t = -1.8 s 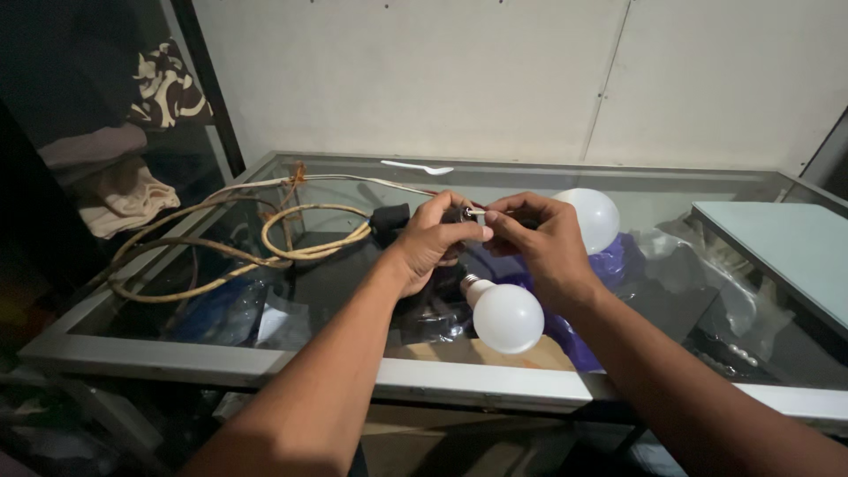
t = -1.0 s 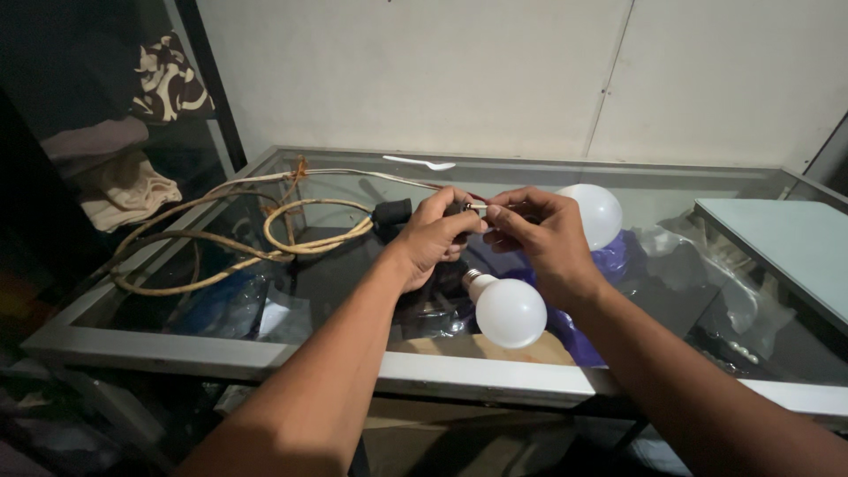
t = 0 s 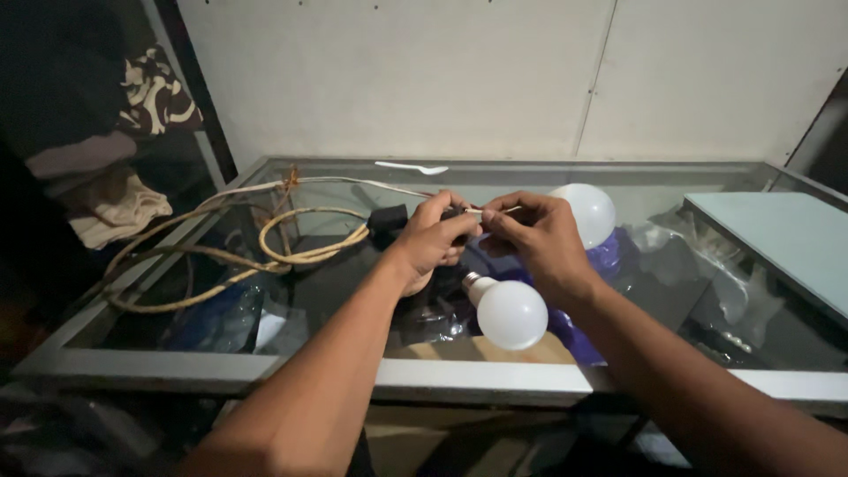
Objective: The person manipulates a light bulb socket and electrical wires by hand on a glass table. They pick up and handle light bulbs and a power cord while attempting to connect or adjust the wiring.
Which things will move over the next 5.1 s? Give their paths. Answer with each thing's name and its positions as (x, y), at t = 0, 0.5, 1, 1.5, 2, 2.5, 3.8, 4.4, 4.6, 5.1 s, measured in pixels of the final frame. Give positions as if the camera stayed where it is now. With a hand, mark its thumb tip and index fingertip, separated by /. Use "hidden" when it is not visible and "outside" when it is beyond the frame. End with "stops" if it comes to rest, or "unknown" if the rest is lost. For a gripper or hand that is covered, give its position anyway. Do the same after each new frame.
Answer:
left hand: (476, 224)/(472, 213) (483, 229)/(473, 213) (467, 207)/(465, 214) (483, 230)/(473, 208) (476, 219)/(467, 210) (467, 215)/(458, 212) (477, 223)/(468, 218) (483, 222)/(470, 218) (480, 211)/(471, 220) (480, 209)/(468, 219)
right hand: (489, 214)/(483, 215) (489, 214)/(482, 215) (489, 215)/(483, 218) (491, 210)/(486, 212) (495, 208)/(484, 206) (499, 206)/(492, 198) (485, 221)/(487, 224) (488, 218)/(483, 222) (488, 216)/(483, 223) (494, 213)/(489, 216)

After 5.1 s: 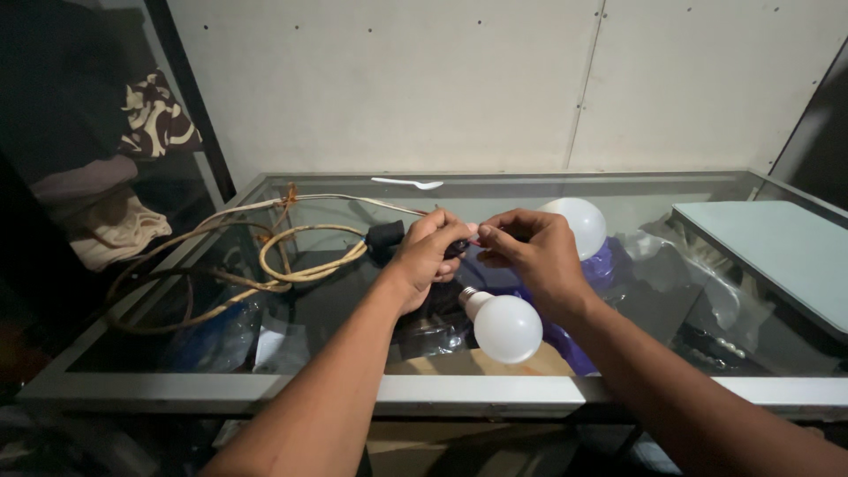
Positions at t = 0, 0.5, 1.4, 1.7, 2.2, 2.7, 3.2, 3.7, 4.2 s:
black bulb socket body: (454, 246) (445, 234) (443, 235) (446, 237) (448, 237) (451, 237) (449, 236) (438, 225) (456, 236)
left hand: (473, 225)/(462, 235) (475, 243)/(463, 231) (473, 239)/(459, 233) (477, 249)/(467, 239) (481, 249)/(469, 241) (482, 253)/(467, 240) (476, 254)/(465, 233) (465, 234)/(455, 220) (483, 260)/(472, 236)

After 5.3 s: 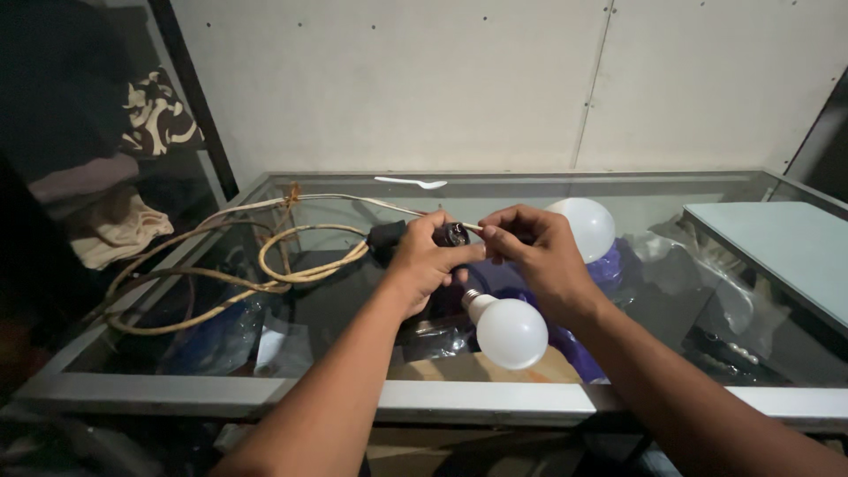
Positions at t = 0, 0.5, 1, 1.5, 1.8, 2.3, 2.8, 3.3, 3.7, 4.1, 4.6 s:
black bulb socket body: (450, 236) (453, 239) (457, 241) (444, 242) (444, 243) (452, 248) (446, 236) (448, 224) (443, 220) (457, 223) (457, 224)
black socket cap: (522, 233) (518, 233) (517, 236) (517, 238) (509, 250) (508, 248) (509, 247) (513, 246) (517, 245) (513, 246) (501, 240)
left hand: (484, 252)/(467, 240) (485, 255)/(477, 250) (494, 269)/(476, 252) (449, 218)/(457, 236) (448, 220)/(457, 240) (456, 222)/(462, 234) (445, 216)/(445, 220) (471, 245)/(466, 205) (468, 230)/(461, 216) (484, 243)/(474, 216) (480, 247)/(478, 217)
right hand: (489, 231)/(482, 232) (484, 232)/(480, 237) (483, 236)/(480, 241) (484, 238)/(481, 236) (472, 258)/(480, 247) (471, 252)/(475, 250) (475, 250)/(478, 253) (479, 251)/(481, 256) (483, 246)/(484, 251) (480, 252)/(482, 254) (498, 232)/(488, 226)

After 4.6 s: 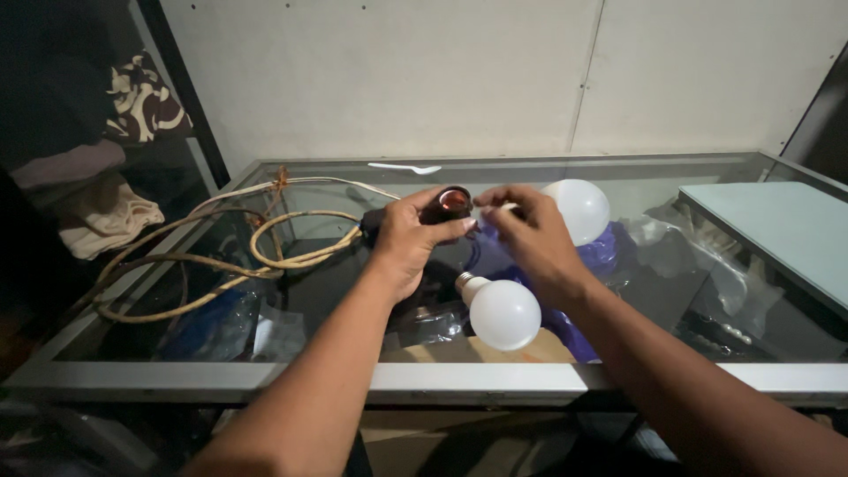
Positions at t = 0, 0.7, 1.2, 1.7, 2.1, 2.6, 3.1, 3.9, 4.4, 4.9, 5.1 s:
black bulb socket body: (447, 205) (452, 221) (456, 222) (450, 220) (456, 221) (449, 201) (449, 197) (463, 208) (461, 213) stops
black socket cap: (491, 221) (473, 213) (482, 214) (476, 214) (482, 212) (472, 193) (517, 167) (482, 192) (479, 203) (487, 197) (497, 186)
large white light bulb: (575, 211) (575, 211) (575, 211) (575, 211) (575, 211) (575, 211) (559, 176) (565, 199) stops
left hand: (470, 228)/(468, 198) (472, 246)/(480, 217) (477, 246)/(479, 212) (473, 239)/(478, 208) (476, 244)/(483, 220) (467, 218)/(469, 191) (466, 214)/(455, 192) (472, 231)/(466, 208) (477, 232)/(463, 209) (482, 229)/(464, 217) (479, 231)/(461, 218)
right hand: (488, 212)/(478, 207) (475, 219)/(477, 196) (481, 210)/(482, 202) (480, 227)/(471, 197) (478, 223)/(480, 199) (474, 202)/(475, 176) (526, 169)/(517, 150) (477, 211)/(484, 173) (476, 214)/(478, 188) (485, 205)/(483, 184) (495, 191)/(494, 175)

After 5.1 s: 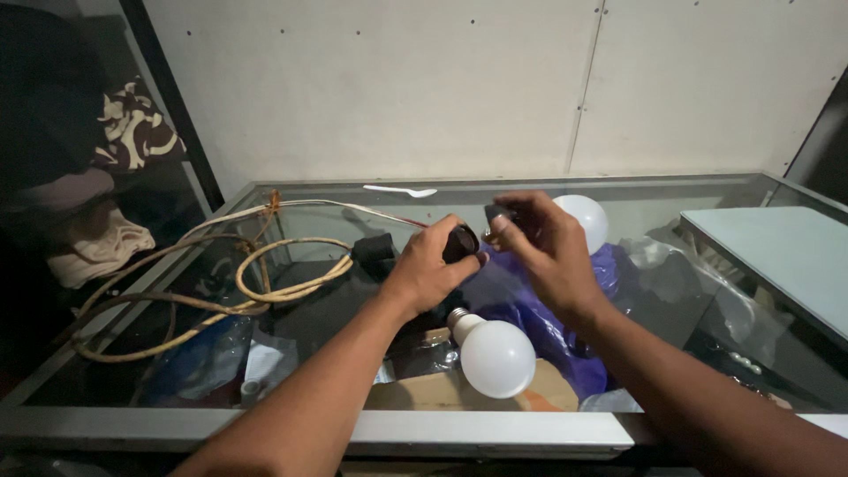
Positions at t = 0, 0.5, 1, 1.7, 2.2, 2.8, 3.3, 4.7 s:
black socket cap: (498, 216) (480, 238) (477, 241) (480, 233) (479, 234) (479, 238) (479, 235) (484, 231)
left hand: (480, 261)/(462, 248) (479, 269)/(471, 242) (484, 265)/(476, 235) (487, 257)/(475, 236) (484, 256)/(471, 230) (487, 260)/(472, 231) (490, 256)/(470, 228) (462, 255)/(456, 233)
right hand: (496, 222)/(495, 204) (468, 250)/(477, 233) (476, 233)/(490, 237) (482, 240)/(482, 220) (483, 238)/(481, 220) (482, 232)/(484, 227) (492, 225)/(483, 213) (486, 240)/(482, 220)

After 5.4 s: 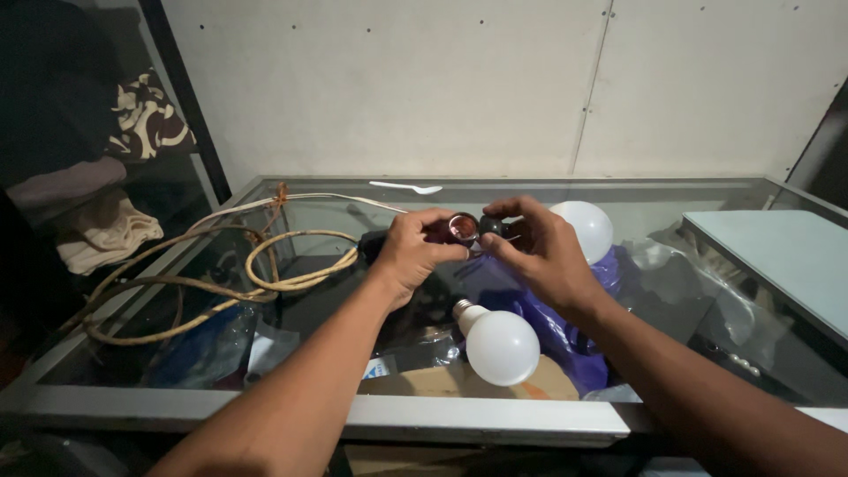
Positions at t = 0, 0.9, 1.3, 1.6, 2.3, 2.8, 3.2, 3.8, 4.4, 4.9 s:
black bulb socket body: (453, 229) (461, 244) (461, 239) (462, 245) (435, 223) (441, 237) (442, 238) (450, 246) (446, 241) (436, 235)
black socket cap: (493, 227) (486, 238) (482, 236) (476, 241) (448, 211) (461, 236) (462, 235) (467, 246) (462, 241) (456, 234)
left hand: (467, 256)/(469, 227) (474, 269)/(472, 243) (475, 255)/(471, 226) (480, 267)/(481, 230) (467, 226)/(449, 212) (468, 257)/(468, 227) (469, 257)/(473, 222) (472, 266)/(472, 230) (471, 260)/(468, 233) (463, 256)/(459, 229)
right hand: (486, 240)/(490, 216) (477, 244)/(479, 227) (482, 249)/(481, 221) (475, 244)/(487, 244) (472, 274)/(472, 267) (487, 238)/(484, 236) (486, 242)/(494, 242) (486, 251)/(490, 230) (495, 256)/(489, 247) (499, 247)/(490, 240)

